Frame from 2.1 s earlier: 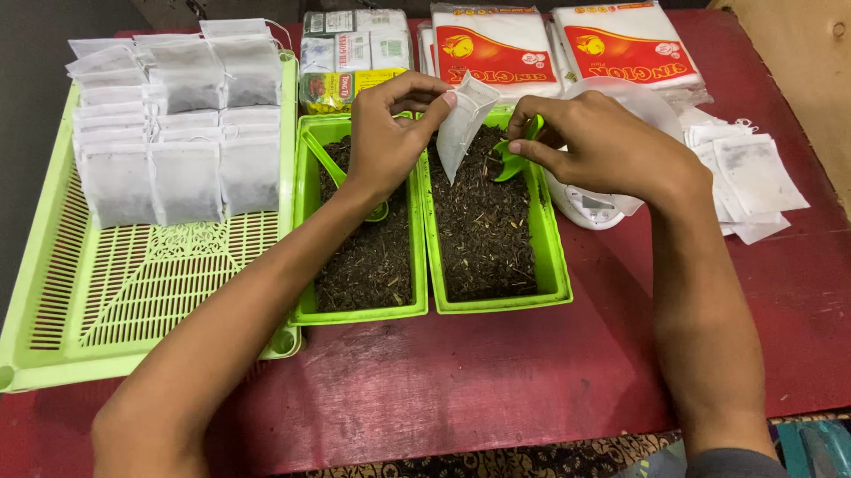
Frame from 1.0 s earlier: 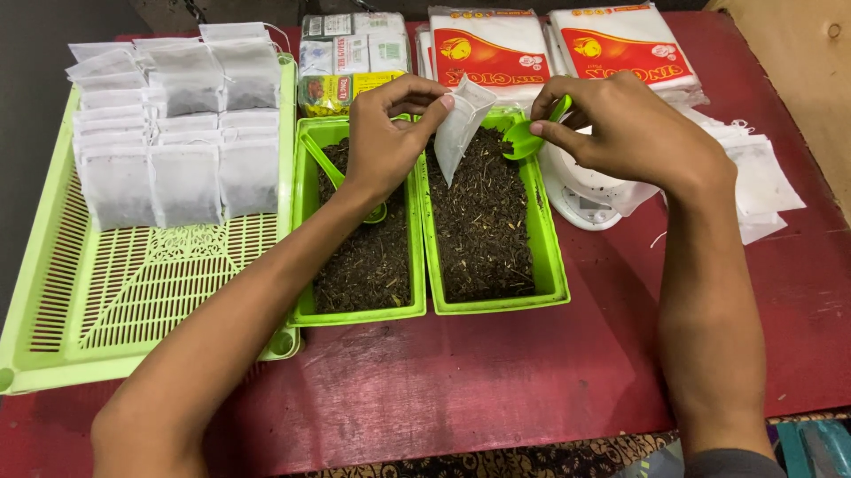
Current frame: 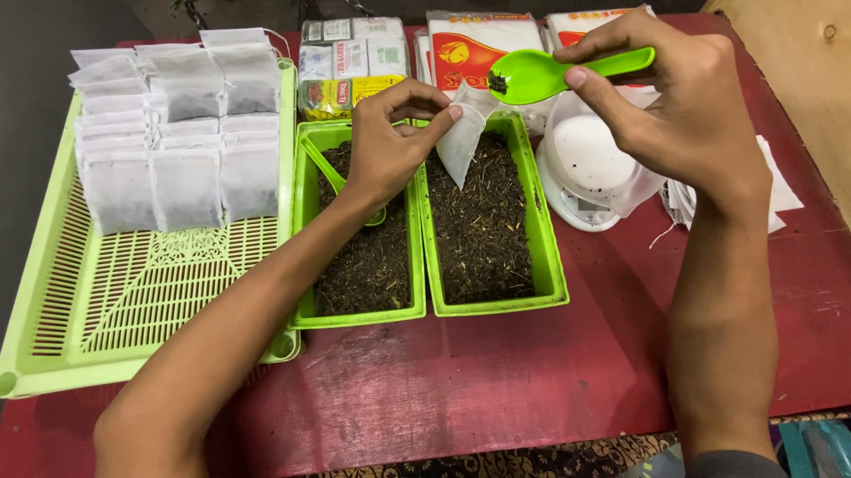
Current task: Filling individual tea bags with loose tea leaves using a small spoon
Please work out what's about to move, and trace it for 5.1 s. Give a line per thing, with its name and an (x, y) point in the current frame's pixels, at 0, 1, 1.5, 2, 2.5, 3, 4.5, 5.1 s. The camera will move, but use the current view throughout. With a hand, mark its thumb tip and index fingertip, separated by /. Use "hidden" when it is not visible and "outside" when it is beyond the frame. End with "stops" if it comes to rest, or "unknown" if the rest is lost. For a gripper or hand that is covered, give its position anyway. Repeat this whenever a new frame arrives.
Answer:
green plastic soup spoon: (565, 72) (535, 80) (547, 121) (521, 141) (518, 153) (523, 152) (530, 78) (538, 68)
left hand: (458, 111)/(452, 103) (461, 110)/(453, 107) (446, 98)/(445, 92) (447, 100)/(446, 96) (449, 103)/(446, 97) (452, 107)/(449, 99) (455, 109)/(450, 101) (443, 100)/(441, 93)
right hand: (570, 73)/(577, 54) (542, 107)/(545, 102) (555, 120)/(549, 108) (523, 145)/(516, 134) (525, 157)/(511, 146) (524, 149)/(516, 140) (536, 83)/(536, 61) (548, 73)/(543, 53)

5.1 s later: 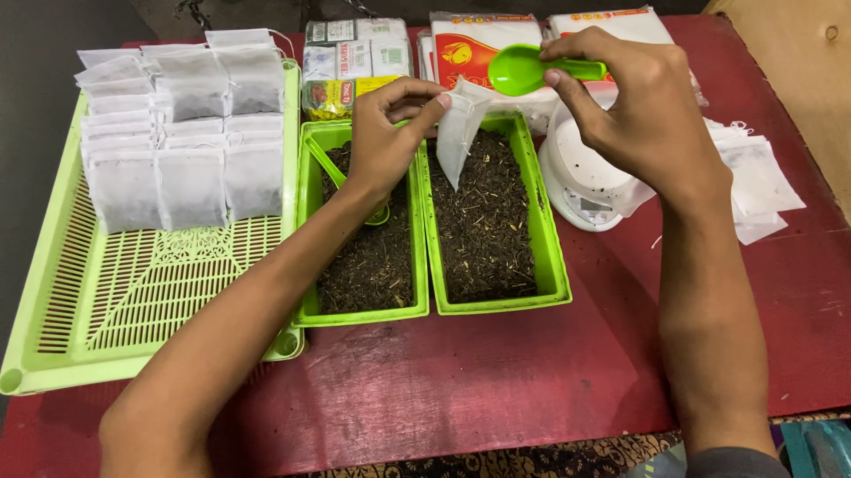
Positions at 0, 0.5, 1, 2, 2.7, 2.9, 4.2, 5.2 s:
white drawstring tea bag: (459, 130) (454, 124) (454, 124) (457, 128) (458, 132) (458, 134) (472, 143) (463, 136)
green plastic soup spoon: (543, 69) (526, 136) (519, 140) (520, 148) (520, 144) (528, 134) (545, 78) (527, 168)
left hand: (448, 101)/(445, 94) (439, 96)/(440, 85) (440, 96)/(442, 89) (447, 100)/(447, 92) (456, 108)/(450, 100) (459, 112)/(451, 102) (467, 117)/(457, 111) (458, 107)/(449, 100)
right hand: (552, 74)/(547, 54) (529, 138)/(525, 124) (523, 141)/(519, 127) (523, 146)/(516, 135) (524, 139)/(517, 130) (537, 128)/(529, 118) (555, 87)/(549, 73) (524, 166)/(523, 155)

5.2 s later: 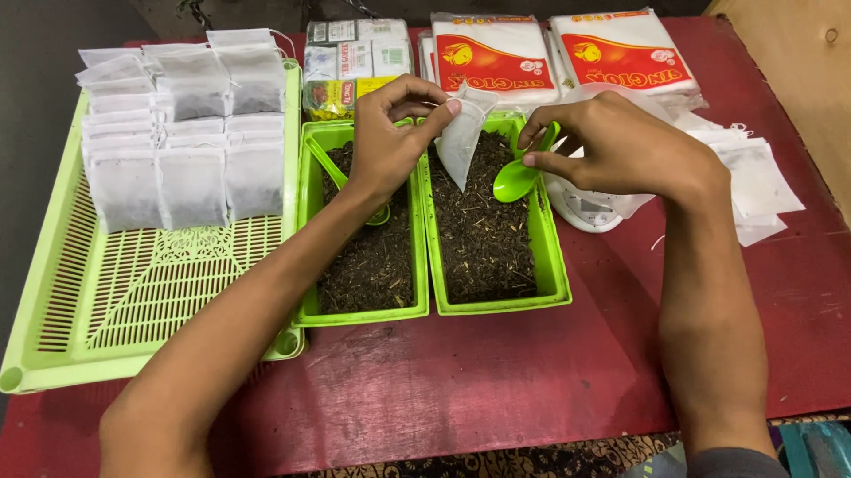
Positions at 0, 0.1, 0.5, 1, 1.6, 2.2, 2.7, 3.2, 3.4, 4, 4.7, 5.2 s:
white drawstring tea bag: (463, 135) (462, 134) (463, 135) (463, 127) (462, 127) (474, 137) (475, 144) (474, 149) (466, 131) stops
green plastic soup spoon: (527, 167) (526, 174) (519, 165) (531, 135) (530, 131) (578, 74) (558, 82) (552, 85) (572, 87) (515, 193) (501, 194) (487, 205)
left hand: (458, 106)/(450, 99) (458, 106)/(449, 101) (458, 106)/(449, 101) (454, 104)/(454, 93) (456, 106)/(454, 98) (472, 119)/(460, 115) (473, 122)/(464, 118) (477, 123)/(466, 122) (457, 107)/(452, 102) (456, 104)/(452, 99) (461, 105)/(457, 104) (461, 106)/(458, 106)
right hand: (524, 165)/(523, 154) (522, 173)/(523, 163) (508, 162)/(520, 155) (533, 135)/(534, 124) (534, 131)/(535, 119) (583, 69)/(591, 55) (566, 89)/(574, 66) (561, 102)/(557, 86) (577, 93)/(583, 70) (515, 192)/(514, 185) (500, 188)/(498, 182) (483, 201)/(488, 197)

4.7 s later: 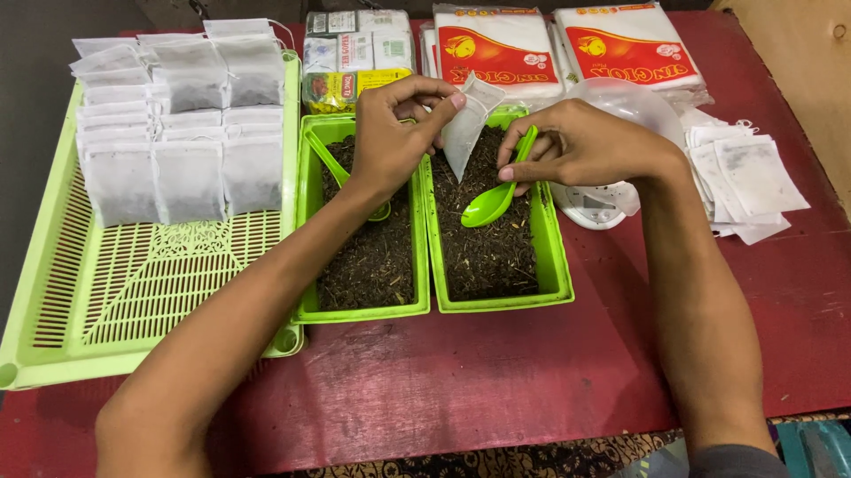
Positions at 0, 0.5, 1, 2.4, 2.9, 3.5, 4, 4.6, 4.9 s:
white drawstring tea bag: (467, 125) (468, 124) (468, 124) (464, 116) (470, 121) (472, 132) (463, 112) (450, 101) (456, 107)
green plastic soup spoon: (503, 190) (489, 200) (475, 220) (530, 142) (585, 79) (554, 78) (571, 72) (488, 195) (480, 200)
left hand: (463, 98)/(459, 97) (464, 99)/(460, 99) (464, 100)/(460, 96) (455, 89)/(451, 89) (463, 97)/(456, 93) (472, 107)/(467, 102) (450, 85)/(446, 77) (437, 76)/(434, 67) (443, 81)/(443, 75)
right hand: (502, 184)/(500, 177) (485, 197)/(490, 193) (466, 221)/(477, 213) (539, 144)/(534, 135) (590, 72)/(602, 66) (561, 94)/(560, 79) (567, 71)/(586, 59) (487, 172)/(493, 166) (475, 179)/(486, 174)

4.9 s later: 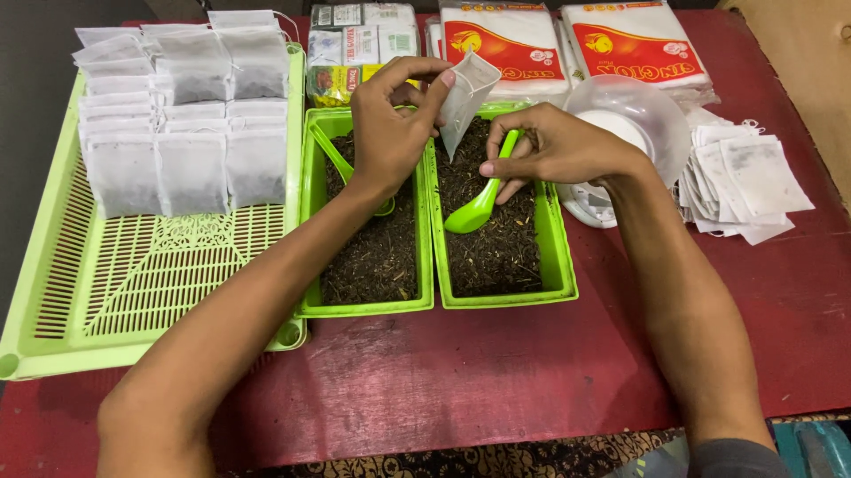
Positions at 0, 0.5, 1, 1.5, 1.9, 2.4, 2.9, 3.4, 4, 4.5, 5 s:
white drawstring tea bag: (464, 102) (462, 102) (452, 82) (451, 76) (467, 87) (457, 94) (456, 83) (456, 91) (459, 89) (468, 100) (479, 123)
green plastic soup spoon: (485, 197) (497, 152) (500, 136) (508, 120) (550, 123) (535, 121) (524, 128) (514, 131) (508, 124) (561, 76) (569, 46)
left hand: (452, 75)/(451, 70) (451, 74)/(450, 69) (433, 62)/(431, 52) (433, 59)/(432, 51) (448, 70)/(445, 54) (441, 67)/(439, 60) (444, 68)/(439, 48) (441, 67)/(441, 58) (445, 72)/(447, 66) (452, 80)/(449, 65) (471, 94)/(469, 83)
right hand: (481, 175)/(492, 170) (498, 126)/(514, 125) (505, 113)/(514, 107) (511, 96)/(522, 90) (554, 94)/(564, 79) (542, 109)/(545, 94) (531, 120)/(539, 105) (519, 123)/(523, 103) (514, 119)/(515, 107) (568, 60)/(581, 41) (572, 46)/(586, 26)

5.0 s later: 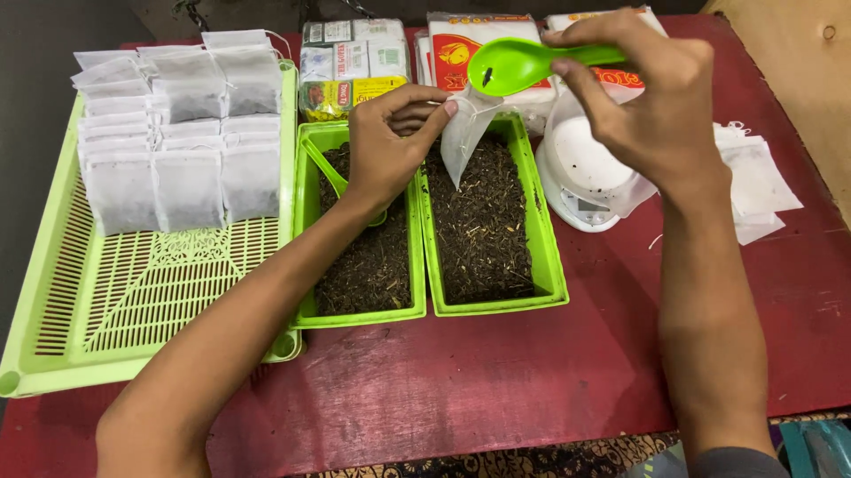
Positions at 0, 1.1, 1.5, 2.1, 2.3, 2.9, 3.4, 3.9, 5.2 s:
white drawstring tea bag: (464, 135) (440, 102) (437, 102) (437, 104) (439, 105) (457, 126) (470, 141) (458, 129) (471, 107)
green plastic soup spoon: (545, 61) (535, 84) (493, 109) (494, 118) (502, 117) (548, 79) (549, 61) (559, 64) (502, 226)
left hand: (455, 108)/(453, 97) (421, 84)/(420, 73) (417, 84)/(416, 70) (419, 82)/(420, 72) (422, 86)/(422, 73) (450, 108)/(443, 101) (466, 124)/(453, 117) (449, 106)/(446, 95) (463, 149)/(461, 131)
right hand: (549, 60)/(560, 42) (540, 80)/(536, 31) (507, 114)/(489, 99) (507, 122)/(491, 115) (516, 115)/(499, 111) (554, 61)/(565, 35) (563, 38)/(571, 7) (571, 58)/(560, 37) (474, 145)/(477, 139)

